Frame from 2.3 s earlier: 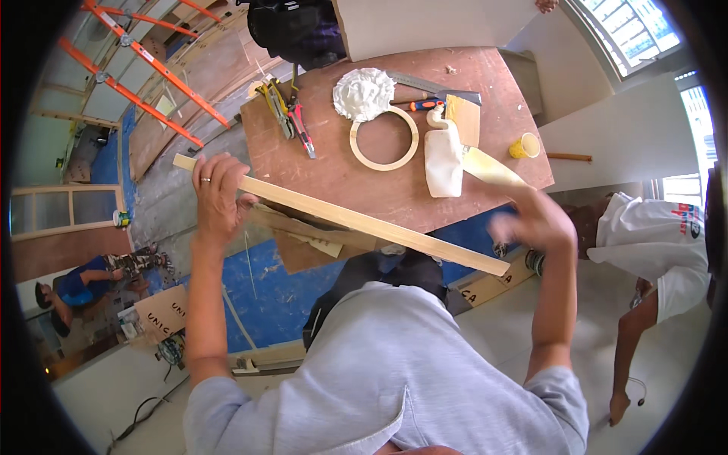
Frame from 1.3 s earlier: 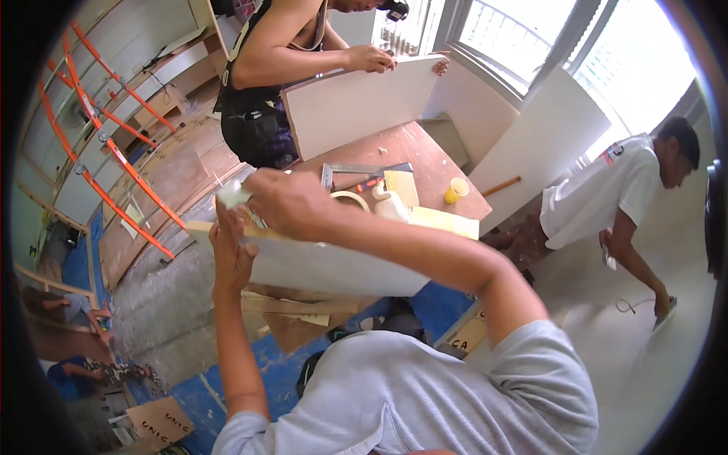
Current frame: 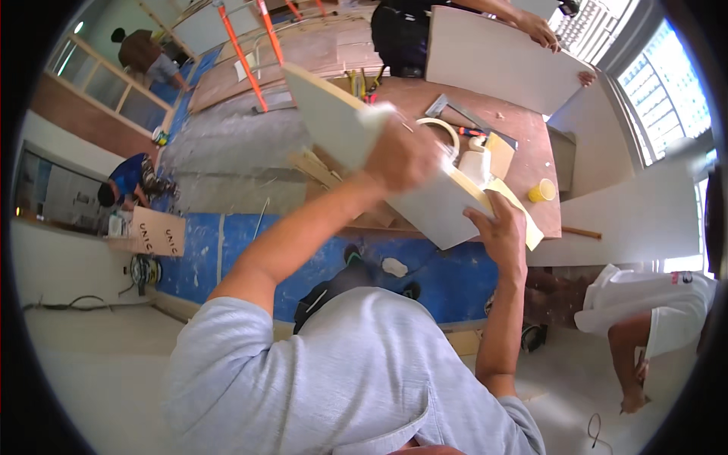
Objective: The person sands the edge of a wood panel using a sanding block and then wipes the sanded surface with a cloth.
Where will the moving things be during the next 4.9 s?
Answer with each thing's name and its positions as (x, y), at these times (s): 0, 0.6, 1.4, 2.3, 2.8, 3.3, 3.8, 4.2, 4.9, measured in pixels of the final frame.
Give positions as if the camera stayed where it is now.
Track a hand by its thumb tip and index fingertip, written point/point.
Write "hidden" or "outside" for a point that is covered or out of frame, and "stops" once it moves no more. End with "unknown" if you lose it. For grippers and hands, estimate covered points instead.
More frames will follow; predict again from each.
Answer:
white wood panel: (381, 154) (359, 159) (374, 156) (377, 164) (386, 180) (402, 189) (389, 167) (387, 168) (394, 182)
white cloth: (381, 118) (391, 141) (233, 99) (415, 158) (307, 102) (380, 129) (406, 131) (433, 152) (426, 157)
left hand: (425, 149)/(422, 146) (440, 182)/(433, 176) (206, 96)/(215, 83) (479, 180)/(470, 182) (324, 89)/(322, 91) (420, 148)/(412, 147) (459, 155)/(452, 153) (472, 185)/(462, 170) (423, 190)/(435, 163)
right hand: (467, 214)/(480, 198) (458, 230)/(472, 210) (467, 227)/(484, 209) (457, 213)/(464, 196) (442, 220)/(453, 203) (441, 217)/(452, 202) (451, 204)/(460, 190) (451, 208)/(461, 195) (430, 224)/(439, 208)

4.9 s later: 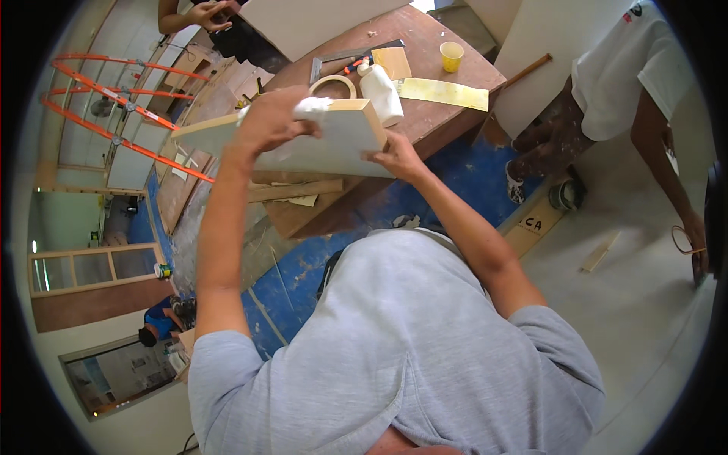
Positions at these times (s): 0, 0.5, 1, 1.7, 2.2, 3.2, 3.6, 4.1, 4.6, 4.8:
white wood panel: (298, 146) (249, 93) (188, 95) (203, 108) (181, 122) (175, 130) (185, 129) (194, 114) (188, 114) (186, 110)
white cloth: (305, 107) (179, 79) (162, 133) (196, 128) (132, 100) (238, 138) (261, 150) (127, 133) (141, 102) (142, 124)
left hand: (316, 132)/(309, 105) (198, 91)/(194, 66) (150, 121)/(157, 109) (179, 118)/(182, 111) (119, 104)/(126, 99) (227, 142)/(235, 131) (243, 147)/(252, 140) (116, 141)/(114, 123) (125, 102)/(135, 94) (120, 122)/(131, 99)
right hand: (364, 156)/(364, 137) (311, 85)/(327, 65) (145, 71)/(148, 37) (179, 85)/(178, 55) (161, 98)/(162, 72) (127, 110)/(141, 91) (145, 108)/(141, 83) (183, 75)/(190, 41) (176, 76)/(184, 47) (179, 77)/(185, 49)

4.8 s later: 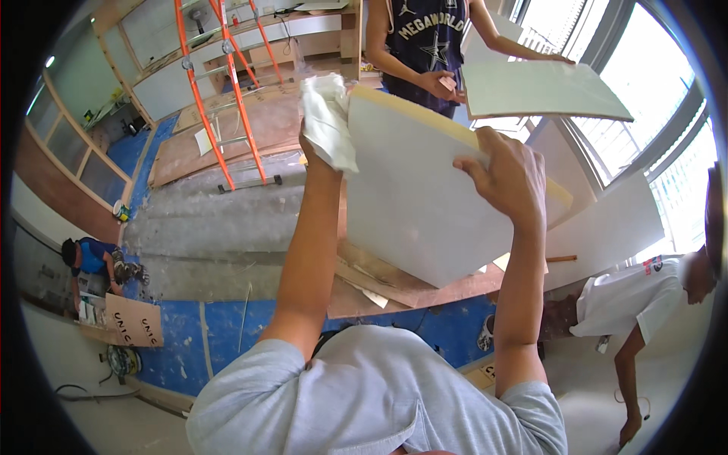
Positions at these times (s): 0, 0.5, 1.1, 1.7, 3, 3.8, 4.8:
white wood panel: (430, 191) (424, 194) (424, 193) (423, 193) (420, 186) (449, 212) (479, 213)
white cloth: (328, 119) (340, 118) (352, 198) (368, 172) (361, 175) (347, 205) (337, 114)
left hand: (308, 86)/(336, 76) (313, 98)/(333, 90) (342, 177)/(348, 173) (371, 164)/(341, 145) (347, 157)/(357, 148) (340, 178)/(350, 177) (321, 92)/(329, 83)
right hand: (459, 160)/(483, 144) (458, 163)/(484, 148) (459, 160)/(482, 145) (461, 160)/(485, 147) (461, 162)/(487, 148) (451, 163)/(476, 137) (523, 204)/(521, 189)

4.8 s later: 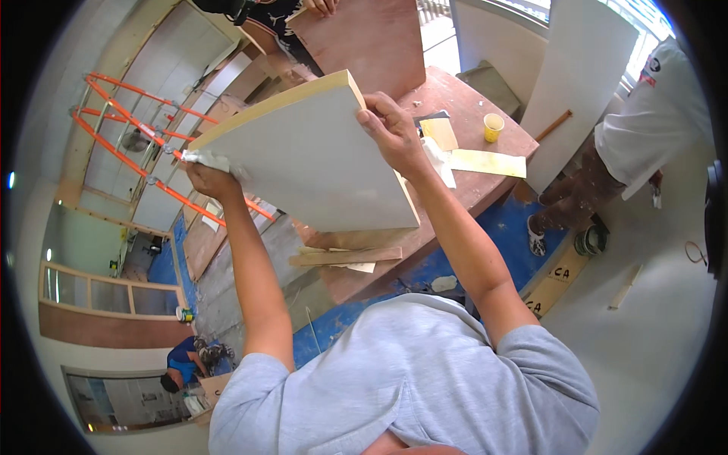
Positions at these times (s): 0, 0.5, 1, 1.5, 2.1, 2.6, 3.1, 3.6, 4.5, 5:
white wood panel: (313, 159) (330, 179) (322, 167) (320, 165) (314, 172) (326, 176) (268, 162) (319, 205) (312, 219) (297, 216)
white cloth: (214, 163) (311, 98) (290, 101) (251, 121) (252, 132) (249, 187) (176, 169) (269, 218) (242, 227) (319, 212)
left hand: (190, 162)/(196, 149) (331, 81)/(309, 74) (317, 122)/(296, 92) (281, 131)/(257, 106) (285, 137)/(260, 112) (264, 159)/(244, 139) (163, 145)/(163, 134) (256, 205)/(259, 197) (214, 239)/(225, 227) (384, 214)/(361, 203)
right hand: (352, 117)/(352, 103) (343, 159)/(339, 134) (379, 197)/(379, 185) (352, 117)/(354, 102) (394, 153)/(395, 149) (405, 215)/(404, 203) (382, 138)/(394, 120) (342, 183)/(350, 160) (365, 215)/(358, 188) (403, 230)/(394, 217)

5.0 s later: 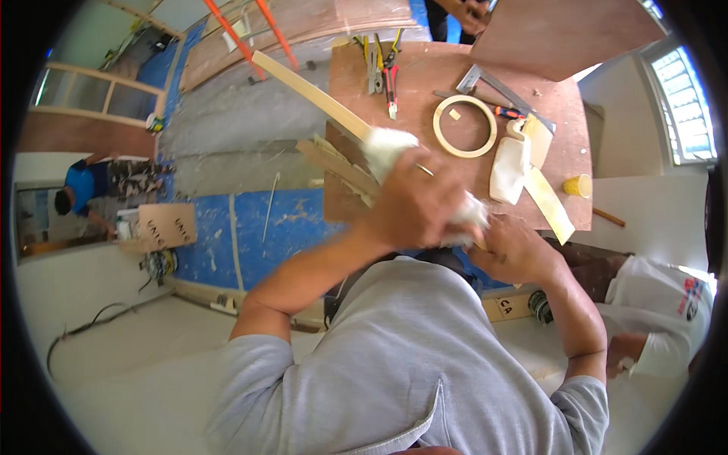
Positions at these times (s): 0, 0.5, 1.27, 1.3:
white wood panel: (358, 131) (400, 172) (404, 179) (406, 172)
white cloth: (398, 157) (377, 129) (330, 190) (342, 186)
left hand: (474, 228)/(458, 192) (404, 135)/(382, 130) (300, 146)/(300, 158) (323, 156)/(315, 167)
right hand: (472, 251)/(469, 222) (457, 238)/(452, 200) (471, 209)/(455, 145) (470, 205)/(453, 137)

